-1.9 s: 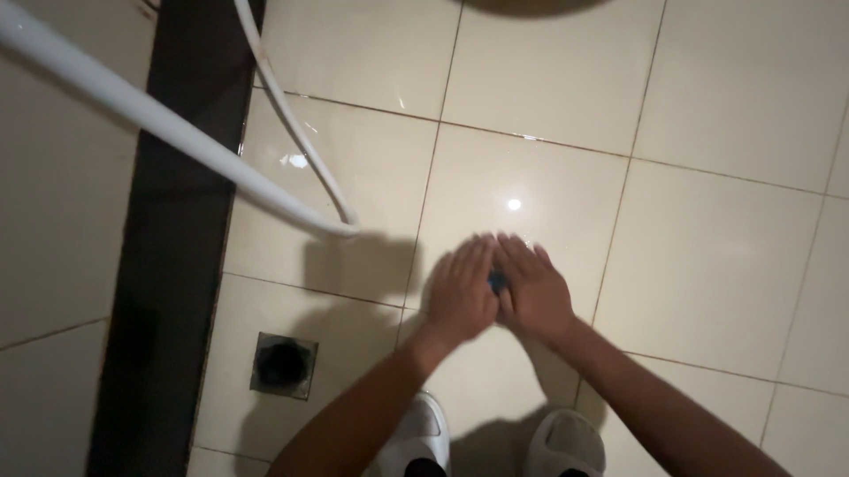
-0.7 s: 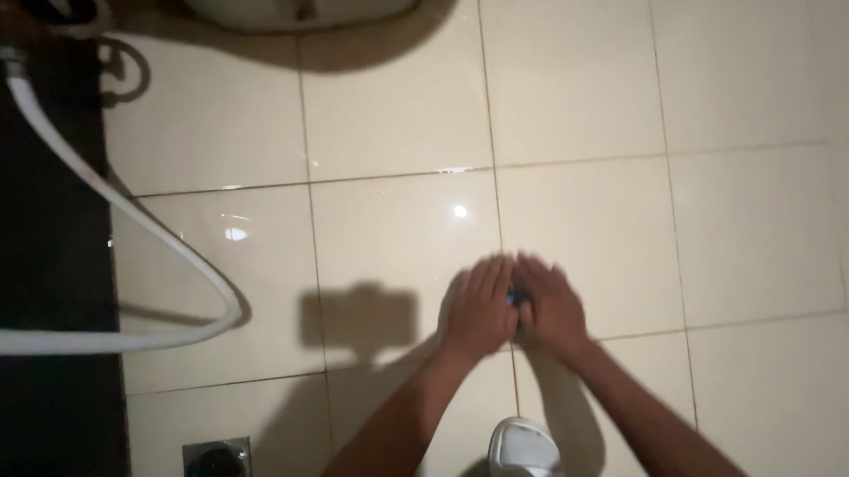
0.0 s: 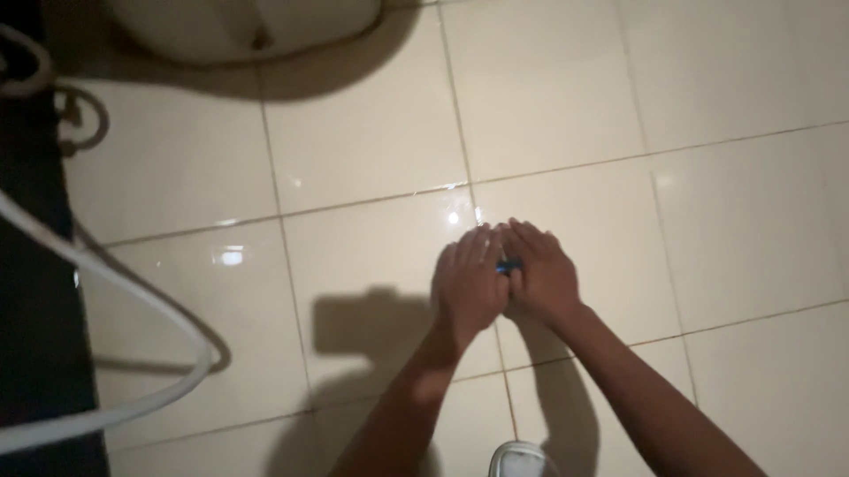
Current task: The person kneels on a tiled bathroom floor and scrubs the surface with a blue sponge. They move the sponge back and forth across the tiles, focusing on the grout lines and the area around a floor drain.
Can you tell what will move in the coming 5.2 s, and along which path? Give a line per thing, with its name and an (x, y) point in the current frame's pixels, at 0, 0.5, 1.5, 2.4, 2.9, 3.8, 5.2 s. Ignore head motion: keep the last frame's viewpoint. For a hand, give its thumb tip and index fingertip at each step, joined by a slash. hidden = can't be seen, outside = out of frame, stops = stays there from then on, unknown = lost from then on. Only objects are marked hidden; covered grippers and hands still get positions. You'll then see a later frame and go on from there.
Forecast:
blue scrub brush: (505, 268) (527, 233) (511, 272) (462, 287) (458, 295) (459, 271) (474, 267)
left hand: (503, 275)/(495, 231) (524, 235)/(516, 194) (494, 287)/(479, 253) (451, 291)/(448, 257) (466, 299)/(475, 267) (461, 279)/(481, 244) (480, 271)/(494, 240)
right hand: (516, 274)/(505, 229) (537, 239)/(522, 200) (539, 252)/(524, 229) (477, 279)/(474, 245) (475, 299)/(486, 274) (474, 286)/(488, 254) (492, 286)/(501, 250)

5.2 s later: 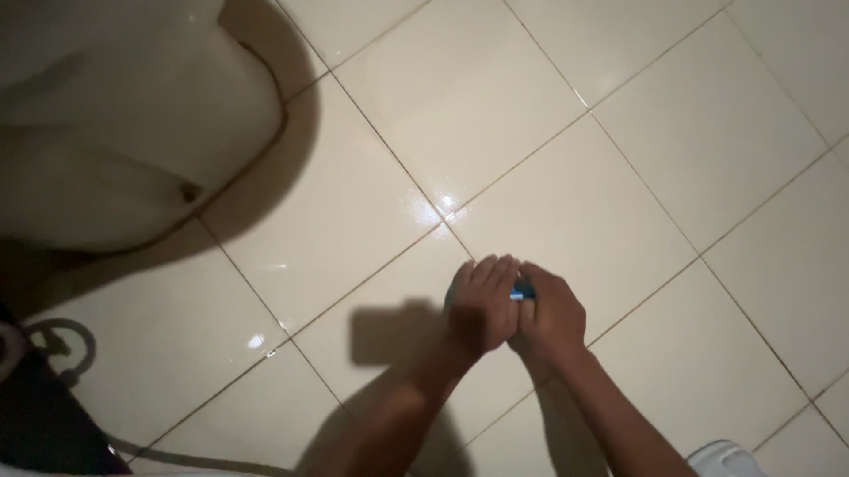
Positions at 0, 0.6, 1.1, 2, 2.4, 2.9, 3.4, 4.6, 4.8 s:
blue scrub brush: (508, 290) (535, 324) (535, 341) (532, 315) (521, 283) (523, 281) (523, 294) (546, 351) (547, 327)
left hand: (516, 294)/(515, 261) (550, 330)/(548, 298) (549, 355)/(551, 319) (542, 320)/(539, 281) (524, 285)/(520, 253) (527, 283)/(520, 252) (531, 299)/(519, 264) (559, 354)/(558, 321) (561, 338)/(560, 300)
right hand: (531, 300)/(525, 265) (561, 334)/(558, 299) (563, 350)/(560, 320) (555, 318)/(546, 286) (539, 285)/(529, 256) (541, 281)/(531, 254) (542, 298)/(531, 267) (572, 355)/(571, 329) (575, 335)/(574, 303)

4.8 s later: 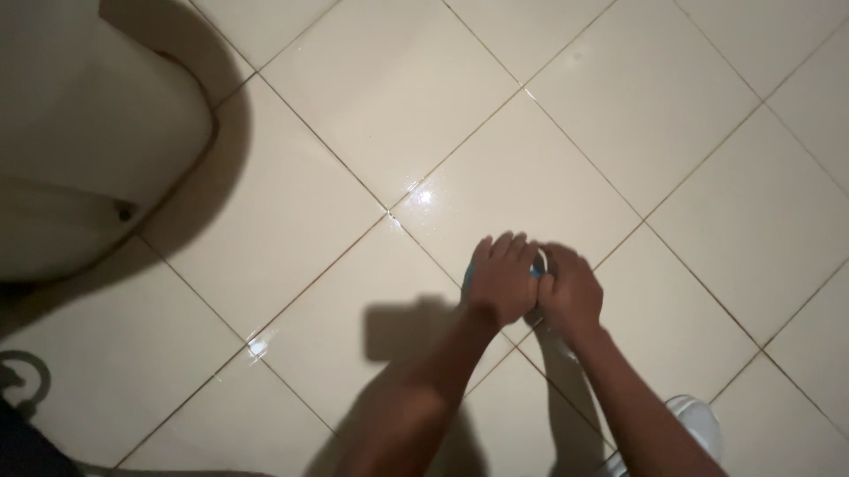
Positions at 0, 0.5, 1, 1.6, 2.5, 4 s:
blue scrub brush: (523, 272) (510, 286) (494, 266) (516, 304) (574, 278) (582, 235)
left hand: (537, 280)/(534, 245) (514, 296)/(513, 260) (497, 272)/(488, 243) (495, 292)/(478, 263) (590, 270)/(573, 242) (593, 232)/(578, 203)
right hand: (549, 275)/(546, 245) (528, 291)/(525, 263) (510, 268)/(498, 247) (541, 284)/(518, 255) (607, 272)/(586, 252) (608, 224)/(591, 202)

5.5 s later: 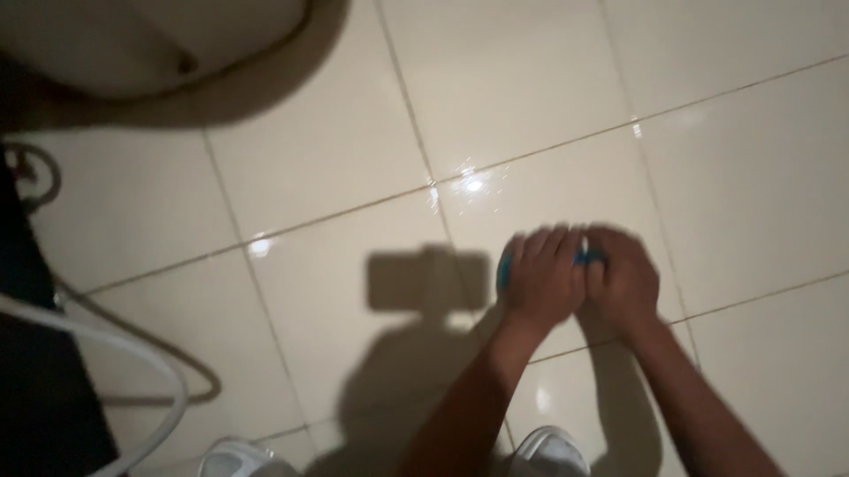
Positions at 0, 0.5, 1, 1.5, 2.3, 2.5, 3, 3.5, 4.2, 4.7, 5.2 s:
blue scrub brush: (562, 262) (515, 290) (521, 319) (557, 315) (595, 274) (584, 305) (572, 289) (559, 273) (549, 310) (555, 298) (533, 281)
left hand: (579, 270)/(573, 235) (530, 298)/(525, 262) (535, 325)/(535, 289) (570, 319)/(569, 286) (608, 275)/(611, 245) (594, 311)/(598, 278) (579, 287)/(578, 260) (573, 274)/(573, 243) (559, 313)/(561, 277) (563, 297)/(563, 265) (543, 280)/(538, 249)
right hand: (596, 263)/(590, 233) (543, 292)/(533, 263) (544, 325)/(533, 293) (582, 322)/(573, 292) (631, 278)/(621, 252) (610, 314)/(600, 288) (595, 294)/(583, 268) (590, 272)/(579, 250) (571, 313)/(566, 289) (581, 300)/(574, 276) (556, 281)/(547, 253)

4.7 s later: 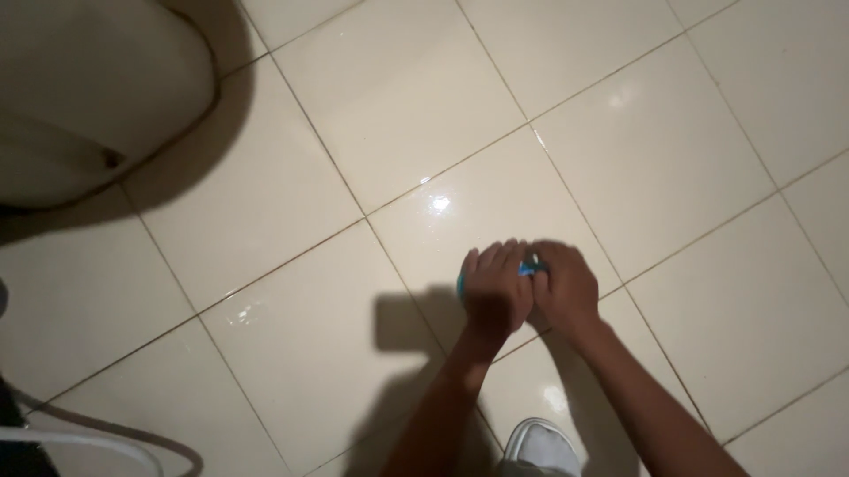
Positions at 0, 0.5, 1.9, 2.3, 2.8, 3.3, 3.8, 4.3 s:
blue scrub brush: (516, 272) (492, 258) (496, 304) (475, 283) (432, 260) (430, 248) (441, 293) (456, 268)
left hand: (522, 270)/(518, 239) (500, 256)/(490, 226) (505, 300)/(504, 276) (483, 282)/(477, 256) (440, 260)/(432, 235) (437, 247)/(429, 223) (442, 299)/(432, 270) (461, 264)/(457, 245)
right hand: (541, 270)/(532, 248) (515, 255)/(502, 230) (520, 302)/(506, 282) (498, 284)/(489, 261) (457, 257)/(445, 237) (451, 241)/(438, 222) (461, 298)/(441, 270) (477, 266)/(465, 244)

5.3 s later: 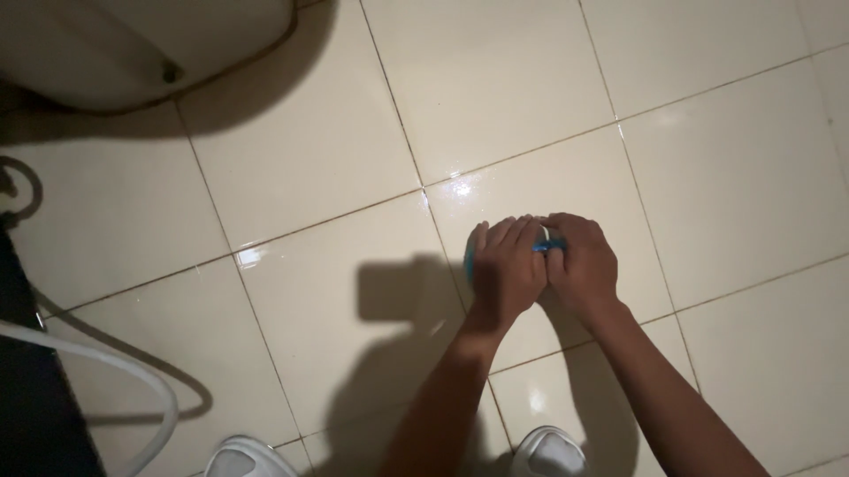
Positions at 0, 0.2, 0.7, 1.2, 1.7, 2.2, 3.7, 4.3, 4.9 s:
blue scrub brush: (528, 252) (532, 271) (538, 272) (537, 266) (548, 259) (546, 257) (538, 260) (541, 248) (536, 244)
left hand: (539, 250)/(536, 223) (540, 277)/(542, 246) (543, 273)/(547, 237) (551, 263)/(551, 226) (562, 253)/(567, 217) (563, 266)/(562, 228) (545, 295)/(545, 233) (547, 278)/(549, 219) (545, 278)/(548, 219)
right hand: (557, 248)/(547, 222) (559, 275)/(552, 247) (565, 274)/(557, 244) (571, 271)/(559, 231) (586, 259)/(573, 221) (574, 261)/(568, 234) (542, 293)/(554, 240) (544, 280)/(556, 223) (545, 274)/(552, 223)

